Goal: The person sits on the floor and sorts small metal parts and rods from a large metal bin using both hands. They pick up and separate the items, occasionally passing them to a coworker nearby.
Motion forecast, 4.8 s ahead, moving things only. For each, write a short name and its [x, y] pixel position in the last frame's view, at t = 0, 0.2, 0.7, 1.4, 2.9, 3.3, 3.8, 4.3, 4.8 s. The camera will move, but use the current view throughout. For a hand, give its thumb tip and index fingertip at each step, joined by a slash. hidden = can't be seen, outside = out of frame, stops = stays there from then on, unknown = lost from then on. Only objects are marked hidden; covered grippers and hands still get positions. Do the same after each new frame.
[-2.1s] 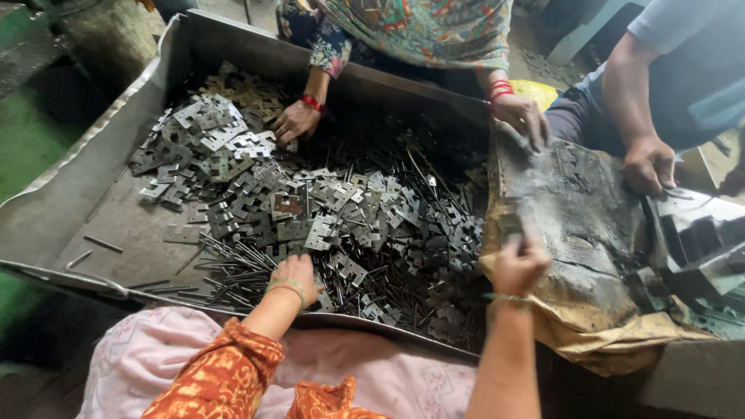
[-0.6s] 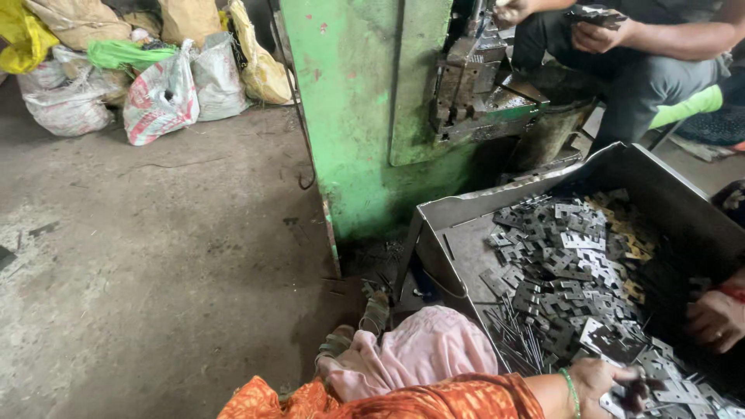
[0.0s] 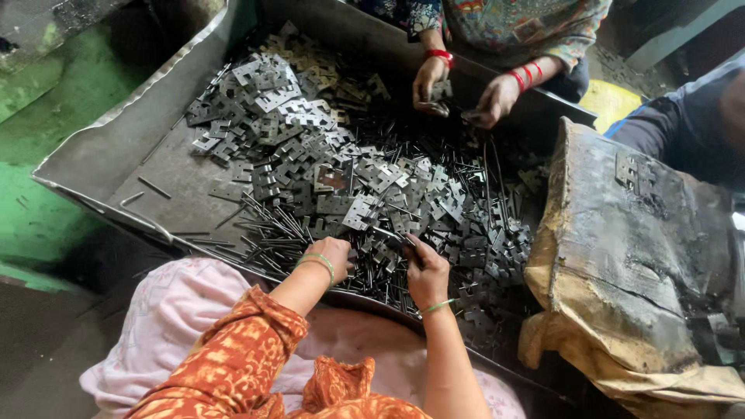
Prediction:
steel hinge with pin: [407, 248] [410, 250] [427, 250] [425, 249] [373, 264] [602, 233] [622, 266] [622, 266] hidden
steel hinge with pin: hidden hidden hidden hidden hidden hidden hidden [398, 237] [443, 257]
left hand: [352, 264]/[344, 255] [364, 260]/[353, 249] [363, 282]/[358, 274] [374, 276]/[359, 268] [361, 229]/[382, 240] [349, 270]/[343, 248] [352, 247]/[352, 233] [349, 227]/[353, 219] [346, 271]/[351, 266]
right hand: [409, 252]/[410, 237] [410, 254]/[410, 240] [435, 251]/[437, 242] [434, 250]/[437, 243] [376, 276]/[377, 248] [588, 247]/[594, 235] [443, 237]/[437, 222] [408, 252]/[406, 236] [461, 256]/[445, 252]

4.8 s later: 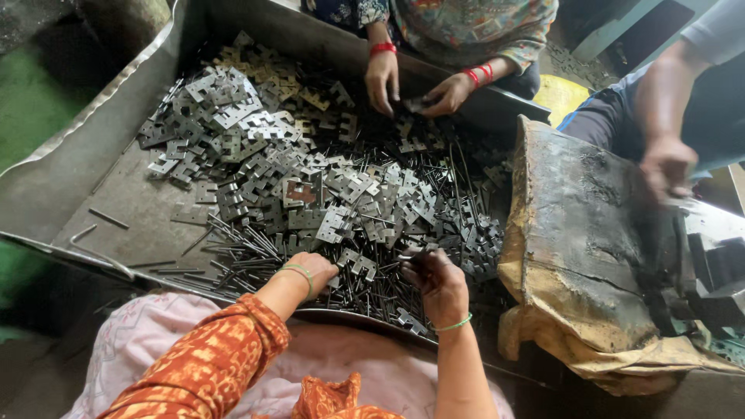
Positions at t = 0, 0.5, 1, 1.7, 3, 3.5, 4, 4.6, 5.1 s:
steel hinge with pin: [417, 260] [353, 271] [537, 223] [580, 248] hidden hidden hidden hidden hidden
steel hinge with pin: hidden hidden hidden [318, 257] hidden [360, 264] [397, 255] [575, 241] [580, 253]
left hand: [323, 282]/[328, 275] [347, 256]/[361, 257] [304, 278]/[287, 271] [322, 263]/[329, 250] [367, 253]/[365, 242] [359, 241]/[364, 240] [376, 239]/[378, 240] [328, 238]/[320, 228] [301, 243]/[308, 218]
right hand: [435, 257]/[419, 254] [382, 275]/[381, 243] [533, 229]/[538, 220] [369, 232]/[374, 211] [430, 265]/[432, 254] [409, 263]/[417, 238] [413, 264]/[413, 241] [552, 239]/[557, 222] [397, 238]/[376, 213]

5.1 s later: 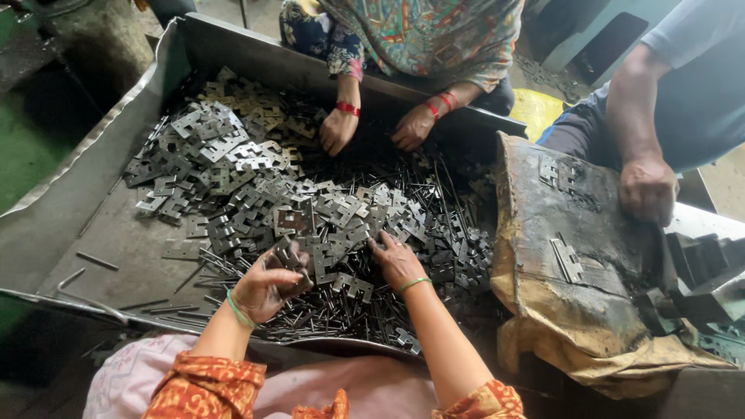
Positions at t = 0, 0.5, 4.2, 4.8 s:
steel hinge leaves: [290, 264] [354, 284] hidden hidden
left hand: [296, 273]/[302, 247] [341, 249]/[352, 264] [302, 262]/[289, 249] [304, 292]/[300, 255]
right hand: [391, 258]/[369, 236] [384, 273]/[378, 273] [322, 273]/[304, 258] [461, 259]/[465, 245]

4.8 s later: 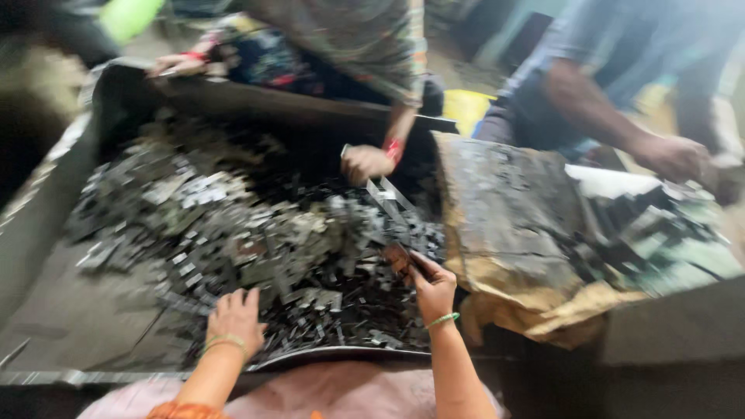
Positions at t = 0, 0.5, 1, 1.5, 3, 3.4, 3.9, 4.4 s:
steel hinge with pin: [402, 263] [514, 248] [520, 247] [520, 247] [520, 247] [520, 247] [520, 247] hidden
steel hinge with pin: hidden hidden [260, 295] [233, 303] [229, 316] [306, 328] [399, 256] [495, 233]
left hand: [264, 330]/[255, 291] [263, 303]/[271, 285] [267, 300]/[264, 288] [231, 295]/[240, 271] [245, 300]/[250, 298] [294, 300]/[318, 308] [278, 322]/[269, 297] [287, 335]/[293, 317]
right hand: [415, 265]/[416, 251] [515, 254]/[514, 238] [341, 303]/[334, 284] [342, 268]/[349, 243] [358, 306]/[357, 292] [317, 339]/[306, 316] [410, 271]/[414, 252] [489, 241]/[491, 217]

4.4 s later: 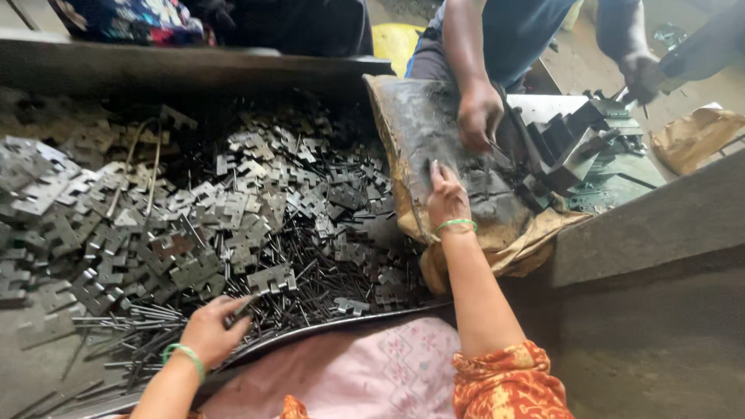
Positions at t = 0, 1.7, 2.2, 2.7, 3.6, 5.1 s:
U-shaped bent metal rod: hidden hidden hidden hidden [305, 277] [347, 226]
flat steel hinge leaf: [240, 311] outside hidden hidden [99, 331] [135, 371]
left hand: [244, 320]/[247, 300] outside unknown
right hand: [435, 183]/[434, 159] [309, 276]/[307, 266] [295, 300]/[291, 292] [258, 319]/[251, 297] [286, 309]/[270, 298] [350, 229]/[362, 223]

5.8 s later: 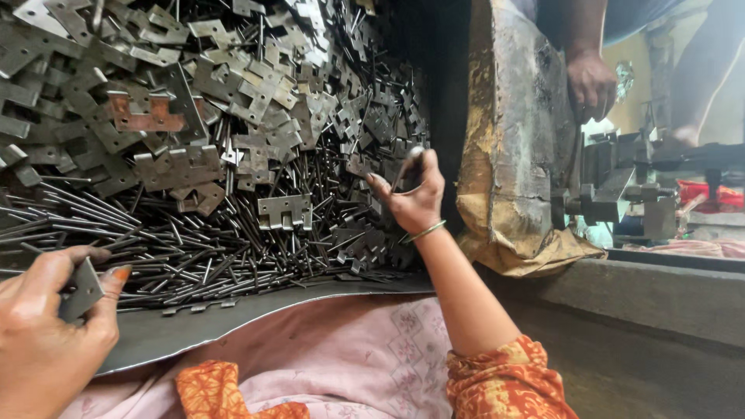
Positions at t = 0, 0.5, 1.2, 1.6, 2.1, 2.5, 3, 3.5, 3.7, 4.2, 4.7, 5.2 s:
U-shaped bent metal rod: [409, 170] [390, 217] [409, 200] [398, 155] [388, 168] [321, 141] [294, 256] [275, 219] [102, 260] outside outside outside
flat steel hinge leaf: [82, 290] [83, 295] [91, 291] [92, 284] [95, 279] [93, 260] [81, 245] [134, 243] hidden hidden hidden hidden
dark steel hinge leaf: hidden hidden hidden hidden hidden hidden hidden hidden hidden hidden outside [379, 181]
left hand: [120, 270]/[97, 262] [129, 272]/[102, 261] [127, 272]/[99, 263] [126, 272]/[92, 256] [129, 270]/[97, 250] [127, 250]/[97, 235] [112, 240]/[81, 226] [147, 237]/[118, 232] [133, 228]/[128, 217] [145, 221]/[149, 204] [137, 219]/[129, 198] [116, 234]/[110, 224]
right hand: [379, 180]/[411, 168] [384, 242]/[407, 213] [391, 216]/[416, 204] [382, 161]/[399, 150] [406, 176]/[410, 153] [342, 151]/[337, 121] [323, 258]/[308, 228] [296, 215]/[266, 191] [8, 273]/outside unknown

